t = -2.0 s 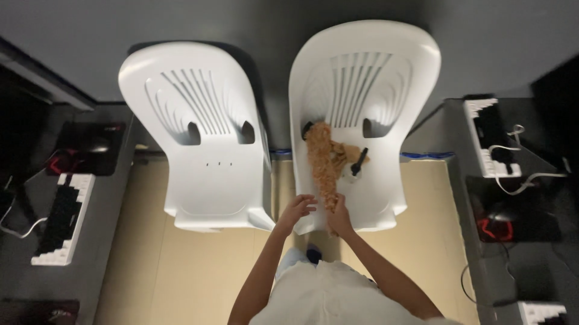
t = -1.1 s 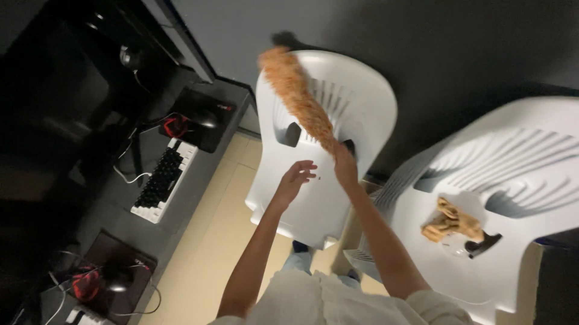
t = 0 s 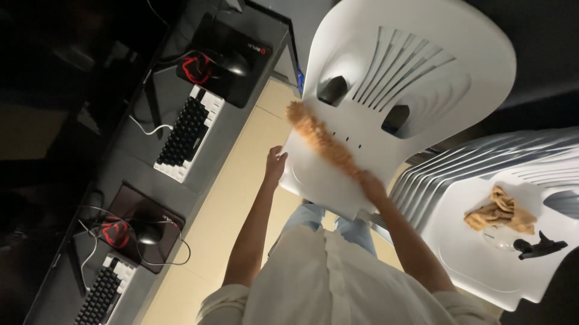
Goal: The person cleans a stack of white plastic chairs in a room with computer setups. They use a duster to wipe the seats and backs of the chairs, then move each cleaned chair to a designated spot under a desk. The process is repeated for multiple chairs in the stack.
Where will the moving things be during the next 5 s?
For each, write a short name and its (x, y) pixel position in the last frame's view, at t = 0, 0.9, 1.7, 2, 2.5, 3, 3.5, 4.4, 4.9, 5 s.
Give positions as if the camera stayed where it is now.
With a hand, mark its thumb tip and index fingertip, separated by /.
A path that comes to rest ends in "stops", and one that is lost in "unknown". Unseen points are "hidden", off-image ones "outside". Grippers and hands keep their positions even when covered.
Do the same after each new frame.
orange fluffy duster: (322, 141) (337, 203) (445, 180) (474, 161) (407, 132) (410, 98) (385, 142) (376, 82) (420, 56) (407, 49)
left hand: (287, 153)/(282, 147) (319, 178)/(300, 164) (387, 223)/(380, 202) (415, 214)/(409, 191) (394, 179)/(390, 160) (371, 133)/(371, 120) (373, 134)/(374, 125) (375, 113)/(370, 91) (355, 110)/(350, 90) (356, 109)/(351, 88)
right hand: (360, 179)/(357, 173) (383, 237)/(372, 225) (457, 238)/(460, 226) (485, 229)/(496, 214) (457, 173)/(449, 164) (454, 160)/(454, 144) (433, 180)/(422, 163) (428, 145)/(425, 127) (418, 146)/(419, 138) (409, 137)/(414, 127)

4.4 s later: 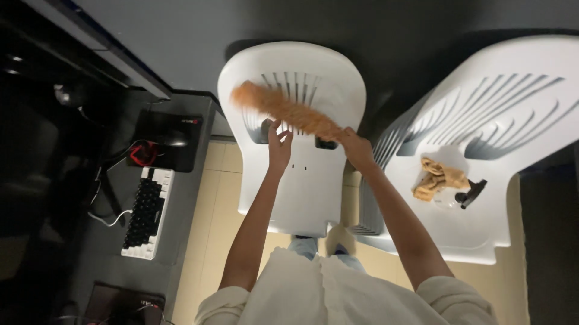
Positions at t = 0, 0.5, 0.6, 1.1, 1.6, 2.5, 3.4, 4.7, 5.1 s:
orange fluffy duster: (286, 110) (308, 80) (296, 79) (260, 88) (332, 77) (432, 189) (417, 189) stops
left hand: (290, 133)/(278, 118) (269, 135)/(259, 121) (268, 134)/(258, 120) (262, 128)/(253, 115) (287, 131)/(280, 115) (426, 212)/(423, 200) (304, 181)/(300, 175) (254, 190)/(235, 190) (251, 183)/(233, 178)
right hand: (345, 142)/(335, 129) (335, 145)/(332, 139) (324, 141)/(323, 132) (314, 130)/(313, 120) (356, 145)/(359, 135) (447, 244)/(450, 239) (336, 192)/(343, 180) (317, 188)/(330, 191) (328, 181)/(334, 192)

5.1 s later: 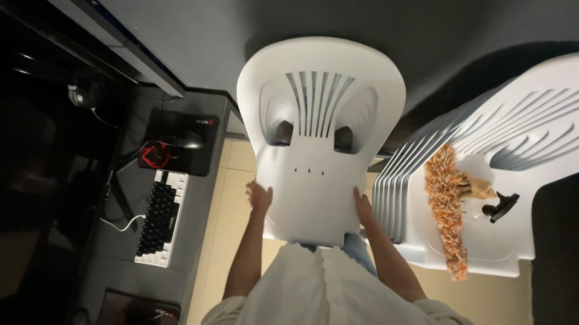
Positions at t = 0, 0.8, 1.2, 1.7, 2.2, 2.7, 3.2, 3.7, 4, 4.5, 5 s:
white plastic chair: (312, 146) (316, 142) (318, 136) (320, 131) (332, 147) (350, 239) outside outside outside outside outside
left hand: (273, 187)/(253, 181) (293, 72)/(293, 85) (294, 63)/(293, 72) (295, 58)/(292, 70) (297, 69)/(299, 76) (299, 244)/(279, 214) outside outside outside outside outside
right hand: (355, 188)/(359, 198) (349, 178)/(353, 181) (356, 80)/(354, 78) (367, 64)/(359, 72) (401, 84)/(388, 100) (424, 228)/(417, 209) outside outside outside outside outside

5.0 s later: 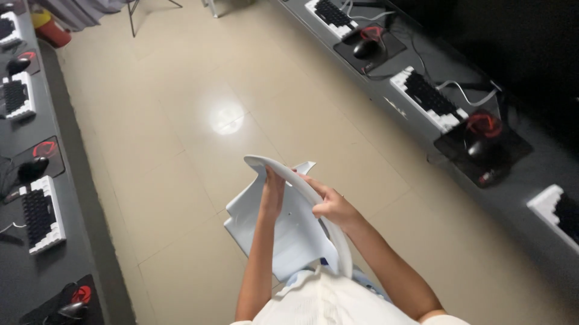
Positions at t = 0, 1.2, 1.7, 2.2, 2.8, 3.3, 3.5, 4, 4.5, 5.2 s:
white plastic chair: (294, 215) (350, 113) (345, 94) (333, 46) outside (323, 35) (316, 48) (310, 27) (310, 54) (324, 81)
left hand: (264, 168)/(283, 167) (345, 177)/(347, 154) (334, 166)/(335, 143) (331, 147)/(337, 128) (317, 188)/(333, 171) (298, 189)/(320, 182) (298, 188)/(318, 187) (298, 163)/(310, 164) (290, 154)/(297, 145) (309, 150)/(312, 150)
right hand: (314, 213)/(291, 179) (358, 135)/(371, 104) (343, 127)/(353, 97) (352, 120)/(368, 94) (347, 164)/(367, 147) (354, 195)/(362, 196) (357, 208)/(357, 208) (346, 200)/(347, 201) (339, 188)/(340, 187) (336, 188)/(337, 186)

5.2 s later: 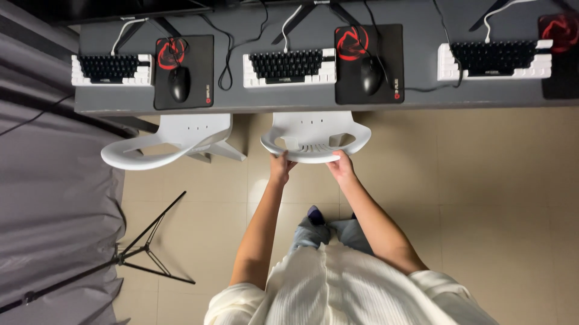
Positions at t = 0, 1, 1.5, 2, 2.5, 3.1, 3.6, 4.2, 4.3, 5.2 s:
left hand: (286, 152)/(286, 148) (278, 155)/(279, 153) (344, 142)/(348, 140) (411, 158)/(416, 160) (436, 216)/(439, 221) (467, 210)/(466, 215) (451, 210)/(448, 215) (576, 260)/(568, 264) outside outside
right hand: (334, 151)/(330, 148) (333, 159)/(333, 153) (383, 161)/(381, 151) (457, 213)/(463, 199) (440, 288)/(445, 280) (486, 294)/(485, 282) (451, 283)/(451, 272) outside/(565, 315) outside outside

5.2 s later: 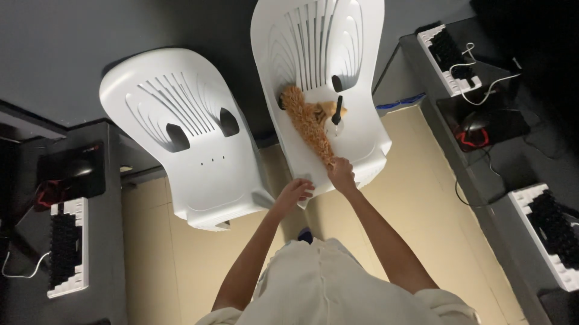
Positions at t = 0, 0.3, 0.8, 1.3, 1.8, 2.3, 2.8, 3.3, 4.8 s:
orange fluffy duster: (308, 127) (309, 125) (256, 169) (245, 141) (211, 94) (181, 80) (139, 80) (141, 132) (196, 116)
left hand: (306, 183)/(311, 183) (306, 182)/(311, 182) (289, 195)/(287, 189) (245, 176)/(249, 174) (225, 152)/(231, 151) (202, 161)/(209, 159) (174, 169)/(181, 166) (164, 171)/(173, 168) (180, 165)/(188, 162)
right hand: (329, 170)/(334, 157) (329, 167)/(332, 157) (305, 190)/(307, 194) (281, 158)/(284, 155) (264, 128)/(260, 119) (233, 123)/(233, 120) (192, 126)/(188, 119) (202, 142)/(196, 136) (241, 122)/(241, 117)

